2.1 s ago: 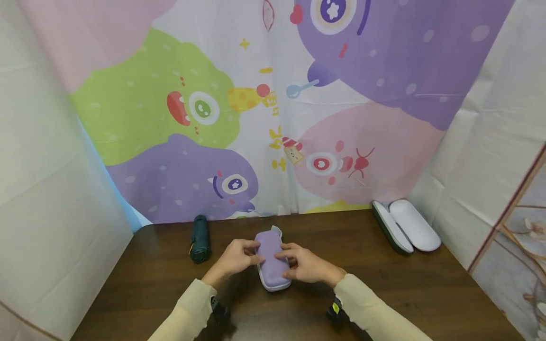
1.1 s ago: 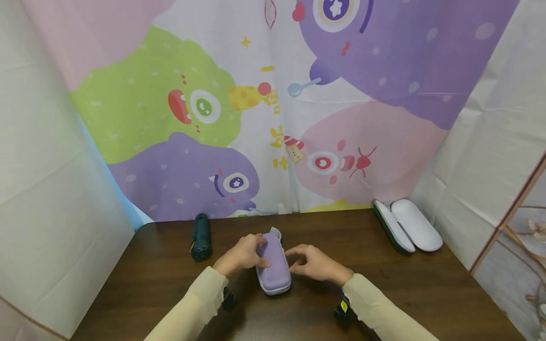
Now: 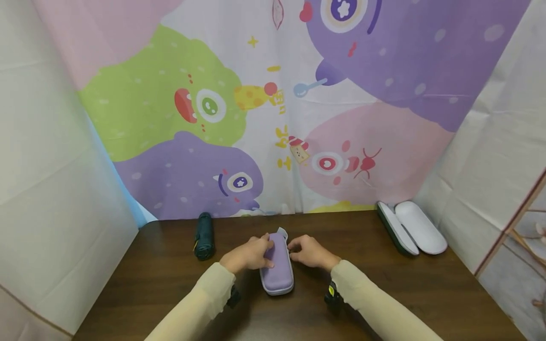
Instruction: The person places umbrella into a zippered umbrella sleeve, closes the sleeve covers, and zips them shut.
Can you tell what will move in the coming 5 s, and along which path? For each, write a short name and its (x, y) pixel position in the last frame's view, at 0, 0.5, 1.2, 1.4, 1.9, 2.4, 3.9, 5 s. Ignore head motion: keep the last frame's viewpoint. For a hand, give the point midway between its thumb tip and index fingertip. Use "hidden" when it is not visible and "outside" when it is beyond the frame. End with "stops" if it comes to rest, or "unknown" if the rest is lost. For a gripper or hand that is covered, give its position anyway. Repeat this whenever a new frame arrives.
right hand: (286, 249) (287, 251) (286, 251) (286, 250) (285, 250) (287, 254) (288, 260) (291, 274)

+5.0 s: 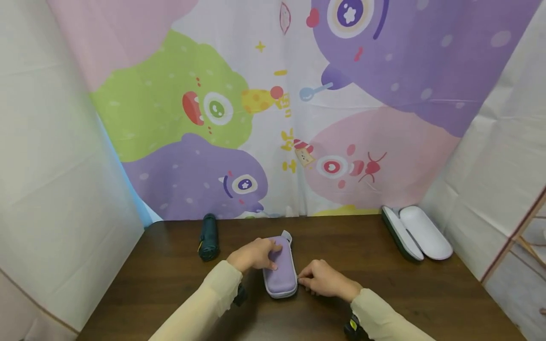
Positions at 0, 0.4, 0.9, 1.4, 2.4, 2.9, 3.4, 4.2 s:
left hand: (276, 253) (277, 255) (278, 258) (275, 261) (277, 266) (276, 267) (276, 265) (279, 261)
right hand: (294, 277) (296, 277) (297, 277) (295, 273) (296, 268) (298, 267) (304, 268) (307, 266)

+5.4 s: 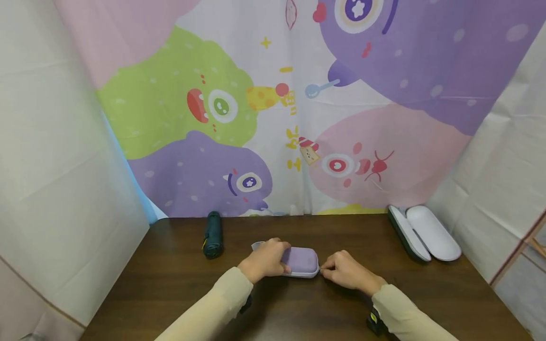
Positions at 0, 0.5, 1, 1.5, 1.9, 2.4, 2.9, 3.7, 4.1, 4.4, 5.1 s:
purple zippered umbrella case: (288, 261) (288, 260) (288, 262) (286, 265) (287, 266) (286, 268) (288, 280) (291, 286) stops
left hand: (287, 254) (287, 254) (287, 259) (281, 264) (281, 264) (283, 266) (277, 271) (287, 253) stops
right hand: (316, 267) (314, 269) (316, 264) (315, 260) (313, 264) (309, 265) (302, 263) (299, 262) (299, 262) (299, 262) (301, 266)

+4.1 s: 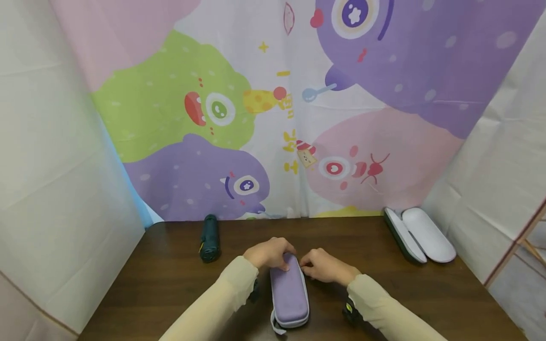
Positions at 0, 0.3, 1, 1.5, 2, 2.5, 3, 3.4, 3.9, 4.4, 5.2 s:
right hand: (296, 265) (297, 265) (299, 269) (300, 275) (300, 277) (302, 282) (303, 285) (303, 288) (303, 290) stops

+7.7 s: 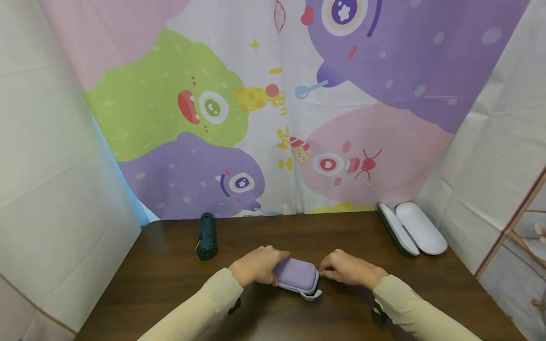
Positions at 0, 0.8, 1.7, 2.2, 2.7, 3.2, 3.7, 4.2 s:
right hand: (315, 270) (317, 268) (318, 266) (318, 268) (317, 273) (312, 279) stops

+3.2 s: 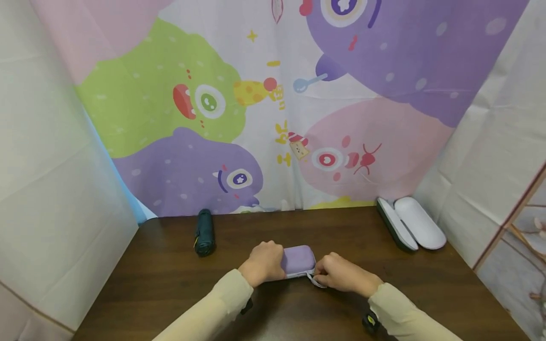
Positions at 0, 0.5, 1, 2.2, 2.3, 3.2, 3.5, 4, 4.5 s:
purple zippered umbrella case: (284, 263) (284, 263) (284, 263) (283, 263) (283, 263) (284, 264) (283, 265) (279, 268) (274, 268)
left hand: (279, 264) (279, 264) (279, 262) (260, 259) (258, 259) (257, 258) (257, 258) (253, 250) (253, 246)
right hand: (311, 274) (308, 276) (308, 276) (306, 242) (302, 240) (294, 248) (294, 252) (289, 264) (285, 270)

